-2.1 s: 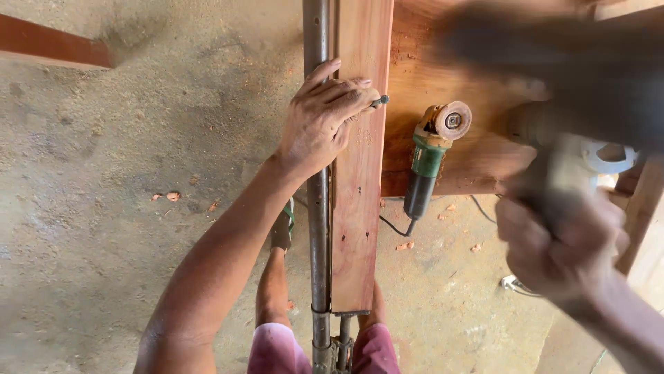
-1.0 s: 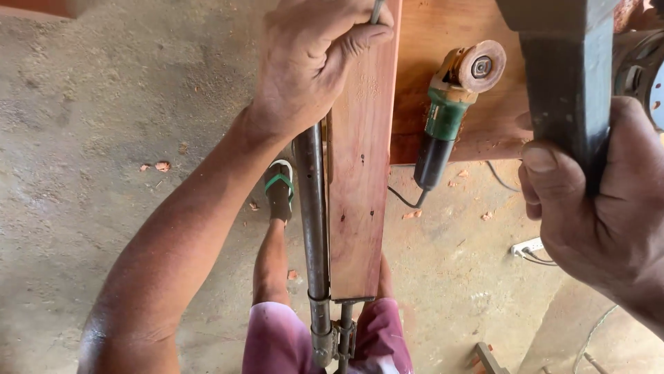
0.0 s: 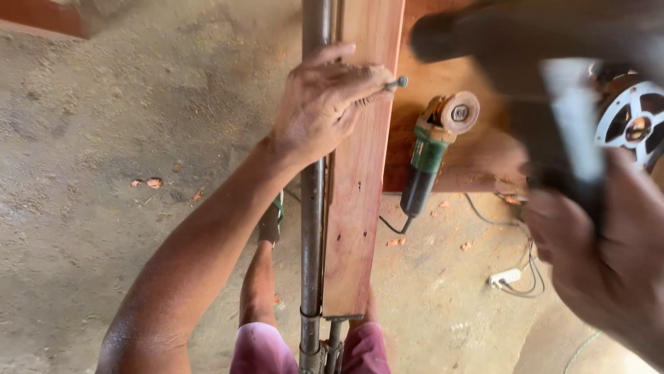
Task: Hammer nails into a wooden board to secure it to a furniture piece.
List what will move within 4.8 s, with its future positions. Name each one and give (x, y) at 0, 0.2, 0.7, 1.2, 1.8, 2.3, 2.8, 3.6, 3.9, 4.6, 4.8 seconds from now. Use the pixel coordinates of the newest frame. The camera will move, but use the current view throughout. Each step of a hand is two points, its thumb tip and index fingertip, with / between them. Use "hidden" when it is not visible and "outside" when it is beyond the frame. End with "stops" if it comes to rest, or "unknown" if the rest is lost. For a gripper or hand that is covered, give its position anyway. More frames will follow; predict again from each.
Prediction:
black claw hammer: (555, 114) (594, 139) (564, 113) (490, 120) (503, 131) (535, 180) (503, 244) (483, 239) (477, 231) (468, 241) (488, 240)
large steel nail: (392, 85) (394, 87) (385, 62) (384, 83) (388, 84) (367, 98) (362, 165) (363, 174) (366, 174) (371, 181) (372, 177)
left hand: (374, 81)/(389, 76) (381, 85)/(388, 88) (388, 80)/(382, 77) (382, 89)/(378, 82) (374, 75)/(382, 82) (383, 110)/(374, 109) (375, 177)/(369, 176) (372, 185)/(367, 180) stops
right hand: (522, 181)/(534, 179) (530, 176)/(543, 181) (547, 180)/(555, 193) (501, 187)/(527, 192) (501, 198)/(507, 154) (513, 237)/(520, 250) (486, 287)/(486, 294) (470, 280)/(484, 286) (470, 278)/(486, 275) (472, 294)/(491, 260) (479, 294)/(500, 278)

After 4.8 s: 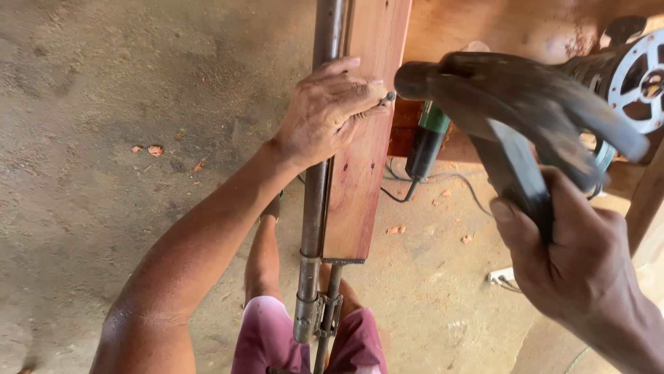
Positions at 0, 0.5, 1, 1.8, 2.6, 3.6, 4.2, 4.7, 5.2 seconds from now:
black claw hammer: (508, 151) (506, 161) outside (514, 156) (452, 204) (470, 201) (459, 201) (552, 253) (533, 205)
large steel nail: (386, 99) (391, 105) (394, 106) (381, 89) (334, 155) (333, 151) (360, 154) (361, 155) (363, 143)
left hand: (385, 111)/(383, 97) (384, 109)/(389, 99) (378, 109)/(387, 105) (387, 104)/(383, 88) (306, 157)/(314, 153) (305, 151)/(314, 151) (340, 150)/(342, 152) (346, 154)/(344, 151) (350, 149)/(347, 141)
right hand: (497, 207)/(519, 194) (498, 209)/(514, 191) (590, 227)/(575, 200) (502, 207)/(499, 195) (445, 248)/(446, 240) (445, 243)/(444, 240) (448, 240)/(451, 243) (492, 270)/(481, 250) (503, 242)/(492, 246)

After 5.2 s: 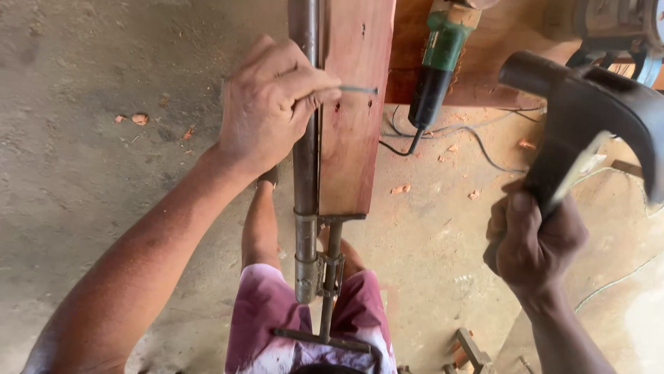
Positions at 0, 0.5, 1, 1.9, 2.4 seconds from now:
black claw hammer: (560, 151) (534, 173) (524, 188) (480, 173) (544, 130)
large steel nail: (356, 89) (426, 79) (363, 111) (356, 110) (369, 93)
left hand: (341, 98)/(336, 88) (395, 81)/(399, 90) (350, 116)/(347, 108) (337, 113)/(336, 108) (349, 105)/(346, 98)
right hand: (523, 197)/(508, 202) (518, 190)/(508, 199) (511, 211)/(501, 216) (460, 207)/(469, 187) (522, 166)/(521, 175)

